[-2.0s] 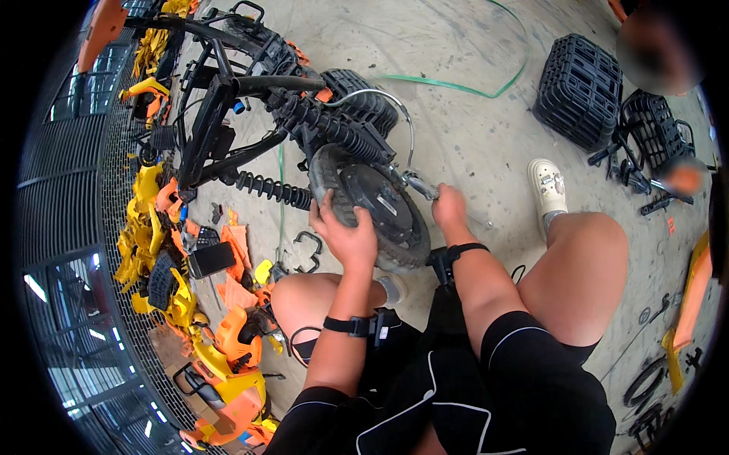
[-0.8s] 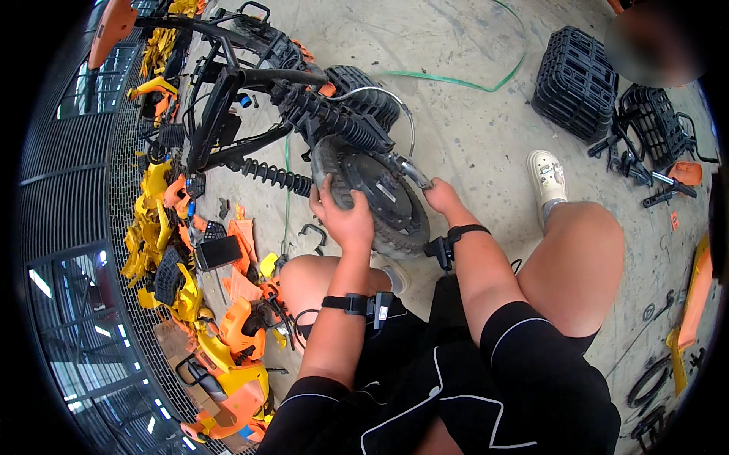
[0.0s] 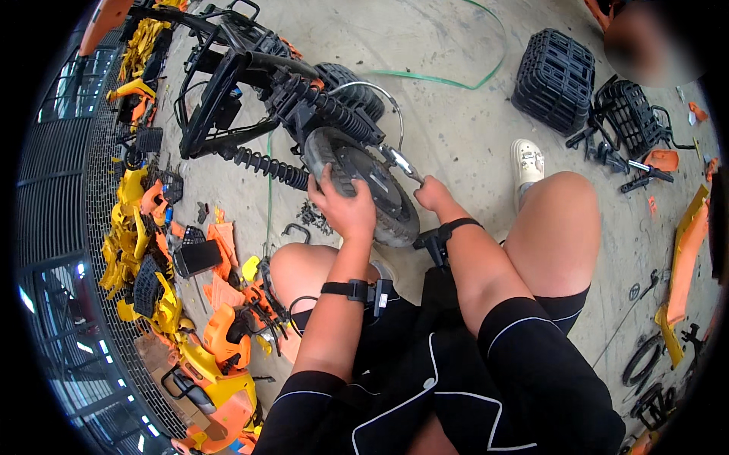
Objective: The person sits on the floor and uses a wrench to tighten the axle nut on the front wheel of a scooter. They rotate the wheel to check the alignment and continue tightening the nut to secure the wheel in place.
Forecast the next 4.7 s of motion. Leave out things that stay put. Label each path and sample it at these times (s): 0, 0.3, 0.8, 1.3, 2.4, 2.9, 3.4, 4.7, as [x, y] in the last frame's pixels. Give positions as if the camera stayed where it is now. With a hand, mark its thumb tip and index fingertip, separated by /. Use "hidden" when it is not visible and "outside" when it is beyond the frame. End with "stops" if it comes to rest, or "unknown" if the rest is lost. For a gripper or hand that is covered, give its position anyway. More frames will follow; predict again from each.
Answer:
silver adjustable wrench: [417, 179] [417, 178] [422, 176] [424, 173] [436, 178] stops
left hand: [353, 181]/[327, 167] [355, 182]/[330, 167] [360, 179]/[334, 165] [373, 190]/[339, 169] [373, 186]/[339, 163] [363, 177]/[329, 157] [355, 171]/[311, 166] [358, 171]/[316, 165]
right hand: [419, 192]/[425, 186] [419, 195]/[427, 195] [428, 203]/[437, 200] [430, 190]/[442, 195] [441, 201]/[451, 199] [439, 206]/[447, 202] [441, 210]/[450, 211] [444, 210]/[453, 208]

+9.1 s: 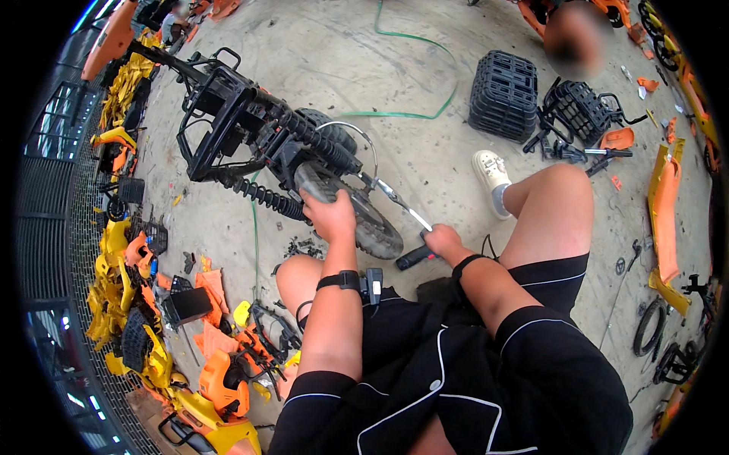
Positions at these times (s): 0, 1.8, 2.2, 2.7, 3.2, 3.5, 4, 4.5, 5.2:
silver adjustable wrench: [408, 209] [407, 212] [398, 202] [391, 201] [402, 214] [406, 217] [410, 208] [401, 212] [394, 214]
right hand: [430, 234]/[432, 237] [416, 233]/[419, 233] [397, 214]/[401, 218] [394, 210]/[399, 215] [398, 214]/[399, 214] [400, 215]/[401, 212] [402, 203]/[400, 200] [399, 213]/[398, 210] [395, 215]/[396, 213]

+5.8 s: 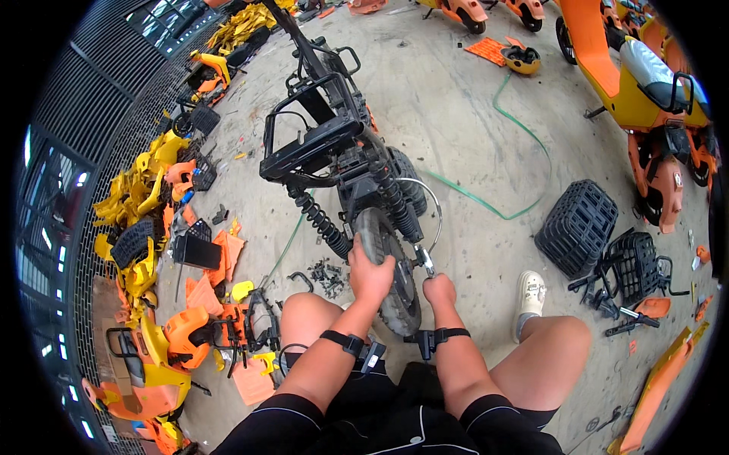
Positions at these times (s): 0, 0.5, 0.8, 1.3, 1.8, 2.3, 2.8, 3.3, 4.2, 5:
silver adjustable wrench: [432, 275] [440, 286] [452, 293] [458, 319] [449, 301] [443, 306] [442, 304] [440, 298] stops
left hand: [389, 257]/[355, 234] [391, 256]/[357, 233] [394, 255]/[361, 233] [404, 252]/[368, 229] [392, 252]/[359, 230] [396, 255]/[361, 231] [395, 255]/[360, 232] [394, 257]/[360, 234] stops
right hand: [431, 281]/[435, 283] [436, 314]/[439, 320] [448, 327]/[449, 335] [467, 344]/[471, 347] [456, 337]/[460, 334] [446, 343]/[447, 343] [445, 341]/[445, 342] [443, 332]/[442, 331] [437, 324]/[439, 324] [441, 329]/[443, 330]

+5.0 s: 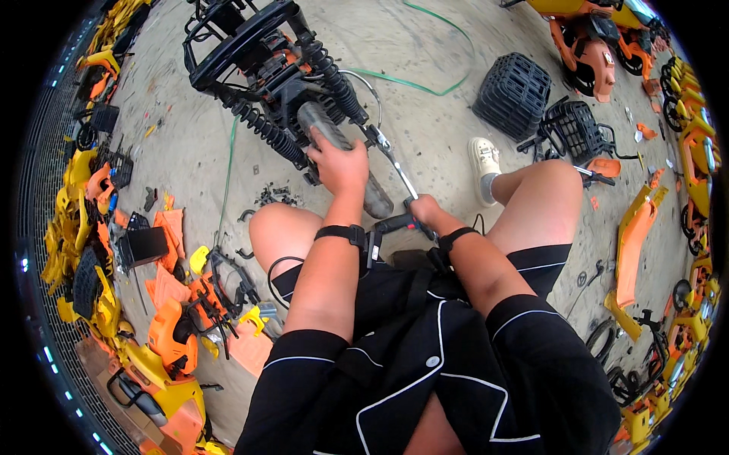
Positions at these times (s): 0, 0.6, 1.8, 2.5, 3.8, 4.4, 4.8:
silver adjustable wrench: [401, 174] [399, 177] [443, 150] [424, 166] [409, 170] [428, 178] [436, 179]
left hand: [354, 141]/[312, 127] [350, 141]/[307, 125] [347, 131]/[305, 118] [345, 139]/[302, 125] [353, 138]/[310, 123] [357, 159]/[347, 129] [280, 137]/[309, 45]
right hand: [411, 209]/[413, 210] [413, 217]/[414, 216] [429, 160]/[429, 163] [420, 176]/[424, 173] [407, 191]/[406, 195] [432, 103]/[435, 101] [428, 144]/[433, 142]

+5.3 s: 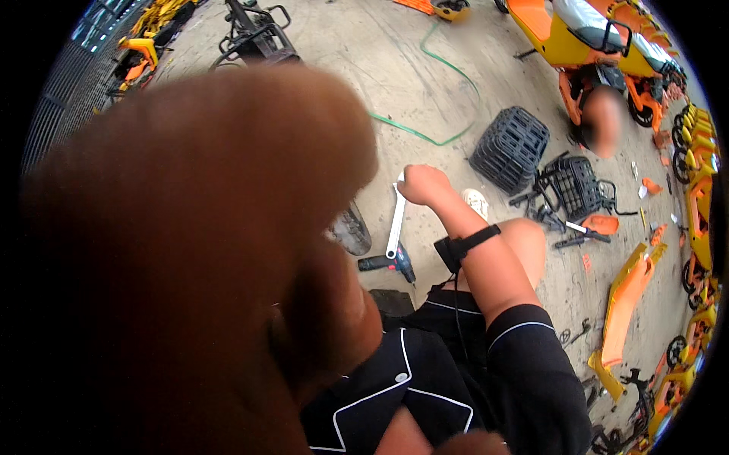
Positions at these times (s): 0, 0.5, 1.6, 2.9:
silver adjustable wrench: [398, 216] [411, 213] [411, 218] [381, 206]
left hand: [231, 207]/[333, 194] [339, 272]/[417, 256] [344, 301]/[366, 287] [387, 236]/[379, 225]
right hand: [405, 185]/[411, 184] [410, 182]/[413, 181] [404, 189]/[407, 189] [375, 182]/[385, 182]

